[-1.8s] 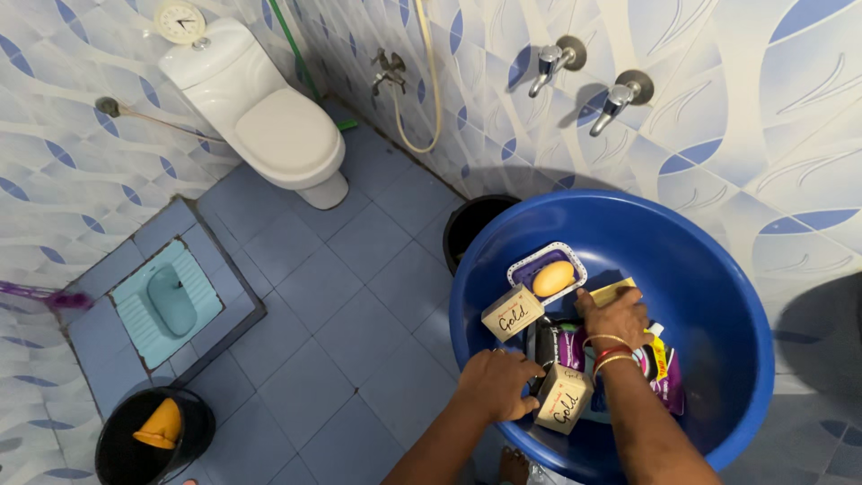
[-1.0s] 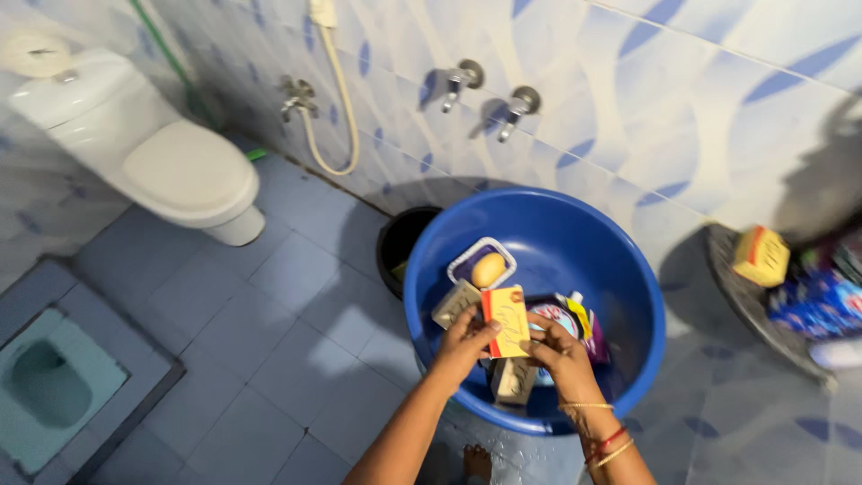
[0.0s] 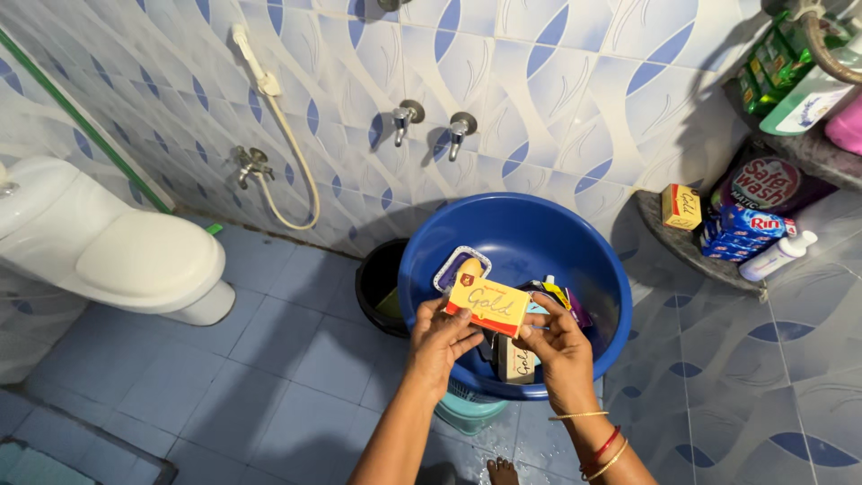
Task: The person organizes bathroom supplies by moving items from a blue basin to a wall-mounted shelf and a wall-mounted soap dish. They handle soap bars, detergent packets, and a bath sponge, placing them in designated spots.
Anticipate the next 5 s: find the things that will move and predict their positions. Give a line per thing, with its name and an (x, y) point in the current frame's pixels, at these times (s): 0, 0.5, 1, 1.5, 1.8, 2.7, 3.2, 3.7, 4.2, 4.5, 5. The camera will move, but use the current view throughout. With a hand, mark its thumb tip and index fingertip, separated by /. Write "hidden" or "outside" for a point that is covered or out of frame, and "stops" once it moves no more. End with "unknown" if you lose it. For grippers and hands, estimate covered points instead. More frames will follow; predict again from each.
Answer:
yellow and red Gold soap box: (488, 303) (502, 314) (533, 285) (575, 241) (596, 256) (688, 204) (694, 198) stops
purple and white soap dish with yellow soap: (462, 268) (462, 268) (462, 268) (462, 268) (462, 268) (462, 268) (462, 268) (462, 268) (465, 273) (469, 280) (503, 232)
left hand: (464, 310)/(453, 300) (464, 314)/(459, 301) (499, 277)/(498, 268) (548, 222)/(547, 218) (575, 230)/(575, 229) (546, 296)/(544, 282) (545, 304)/(545, 291) (548, 293)/(548, 278) (460, 274)/(447, 261) (461, 285)/(446, 274) (488, 230)/(483, 230)
right hand: (525, 329)/(531, 299) (532, 336)/(539, 306) (567, 300)/(572, 285) (597, 262)/(625, 229) (614, 273)/(648, 242) (676, 211)/(713, 209) (678, 203)/(709, 201) (677, 208)/(710, 202) (510, 280)/(515, 274) (484, 285)/(490, 279) (526, 234)/(536, 222)

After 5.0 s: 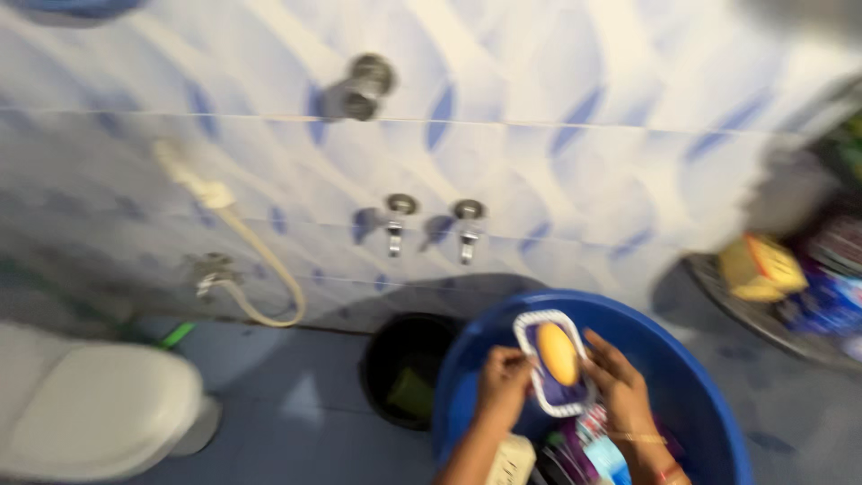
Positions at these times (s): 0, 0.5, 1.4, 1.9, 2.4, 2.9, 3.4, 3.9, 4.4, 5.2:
purple and white soap dish with yellow soap: (555, 361) (585, 355) (516, 456) (132, 302) outside outside outside outside outside outside
left hand: (534, 359)/(524, 355) (560, 364)/(535, 330) (480, 467)/(468, 402) (95, 326)/(127, 279) outside outside outside outside outside outside
right hand: (587, 363)/(590, 336) (643, 390)/(637, 361) (650, 426)/(638, 388) (370, 325)/(375, 280) outside outside outside outside outside outside

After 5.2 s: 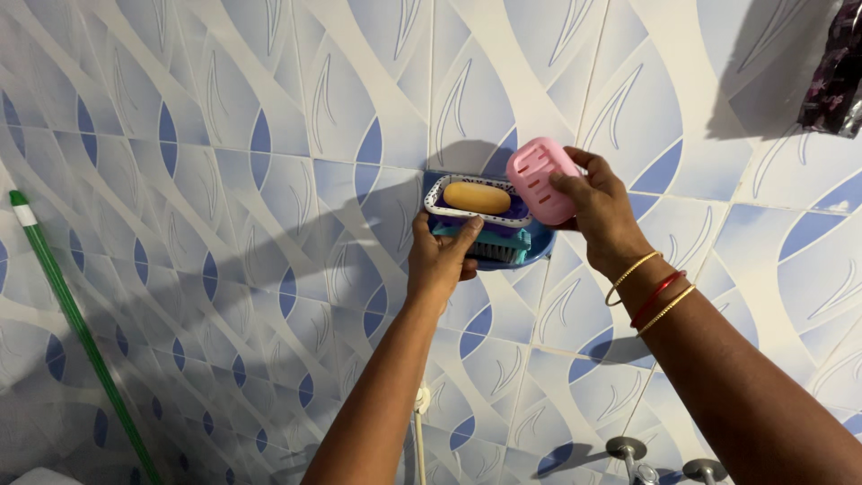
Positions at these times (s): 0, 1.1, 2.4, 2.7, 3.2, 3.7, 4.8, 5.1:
pink slotted soap case: (545, 181) (483, 162) (489, 165) (489, 165) hidden hidden hidden hidden
left hand: (478, 221)/(436, 209) (490, 222)/(412, 208) (498, 293)/(427, 253) (540, 353)/(498, 317) outside outside outside outside
right hand: (556, 175)/(562, 154) (490, 171)/(494, 129) (579, 223)/(587, 182) (641, 386)/(641, 357) outside outside outside outside

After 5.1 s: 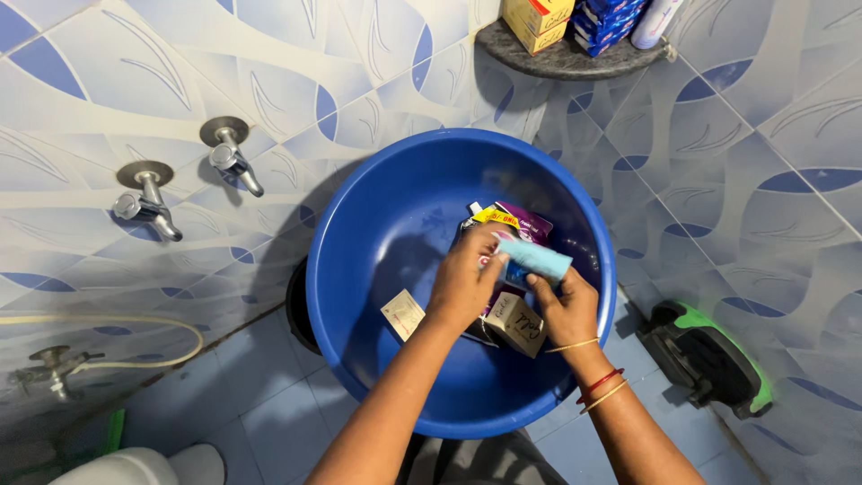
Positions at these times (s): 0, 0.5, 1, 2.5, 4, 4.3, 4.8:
light blue air freshener sachet: (533, 260) (558, 257) (515, 275) (533, 278) stops
cream Gold soap box: (517, 323) (528, 331) (425, 301) outside (609, 258) (630, 222) (625, 213)
left hand: (498, 258)/(495, 235) (506, 338)/(522, 301) (430, 328)/(401, 293) outside (624, 288)/(664, 227) (636, 256)/(678, 186) (624, 241)/(663, 177)
right hand: (532, 277)/(539, 257) (555, 268)/(560, 254) (520, 292)/(552, 245) outside (645, 268)/(671, 177) (663, 226)/(686, 142) (642, 215)/(663, 140)

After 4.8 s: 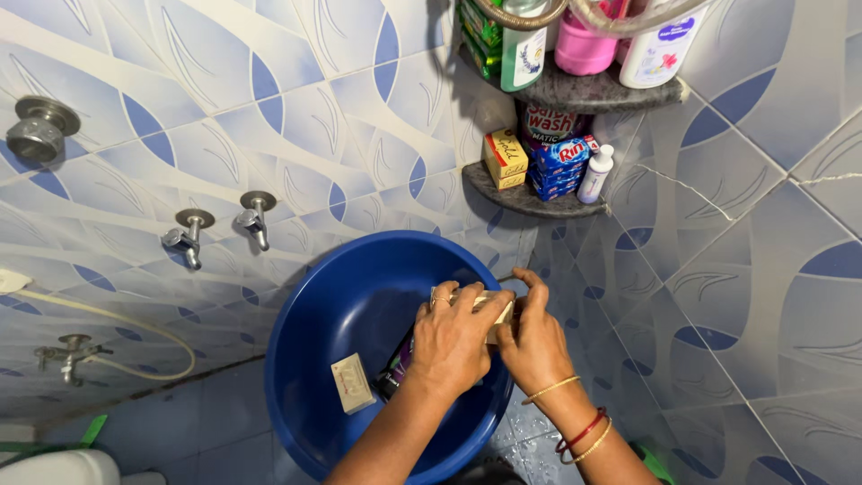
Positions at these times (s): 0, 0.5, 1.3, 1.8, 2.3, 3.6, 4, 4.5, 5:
cream Gold soap box: (496, 318) (485, 317) (461, 321) (459, 314) (451, 322) (431, 280) (416, 280) (443, 327) (430, 332)
orange soap bar in clear wrapper: hidden hidden (481, 326) (482, 320) (476, 323) (490, 317) (499, 297) (489, 292) (467, 300)
left hand: (482, 338)/(508, 294) (491, 351)/(491, 284) (480, 355)/(476, 284) (468, 349)/(473, 275) (461, 357)/(464, 273) (468, 321)/(494, 279) (426, 305)/(414, 237) (430, 300)/(432, 290) (414, 307)/(377, 277)
right hand: (505, 323)/(523, 270) (550, 313)/(536, 270) (516, 348)/(508, 330) (489, 355)/(497, 323) (474, 386)/(493, 280) (492, 336)/(485, 295) (508, 315)/(503, 282) (496, 312)/(501, 275) (482, 311)/(478, 290)

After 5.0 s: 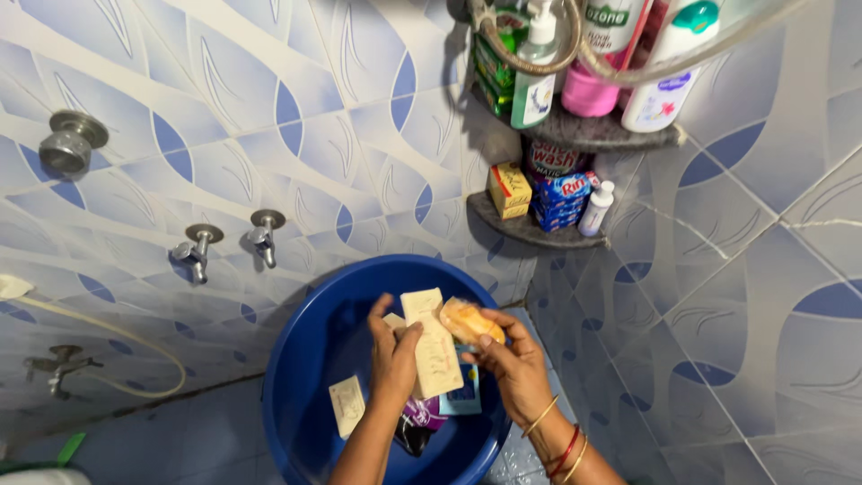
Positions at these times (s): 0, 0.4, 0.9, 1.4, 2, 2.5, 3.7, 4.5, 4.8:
cream Gold soap box: (432, 354) (451, 357) (455, 345) (456, 345) (452, 341) (448, 336) (452, 345) (444, 326) (465, 354)
orange soap bar in clear wrapper: (471, 323) (477, 326) (461, 333) (471, 336) (472, 335) (470, 332) (494, 315) (527, 313) (501, 323)
left hand: (418, 328)/(382, 297) (424, 319)/(432, 317) (451, 325)/(447, 312) (427, 311)/(454, 316) (423, 299)/(453, 309) (420, 297)/(450, 304) (429, 320)/(444, 299) (449, 358)/(427, 286) (460, 360)/(456, 303)
right hand: (486, 335)/(481, 314) (480, 344)/(494, 305) (477, 363)/(497, 311) (485, 361)/(498, 317) (491, 364)/(501, 312) (491, 359)/(495, 315) (519, 326)/(510, 301) (558, 322)/(553, 288) (536, 326)/(526, 297)

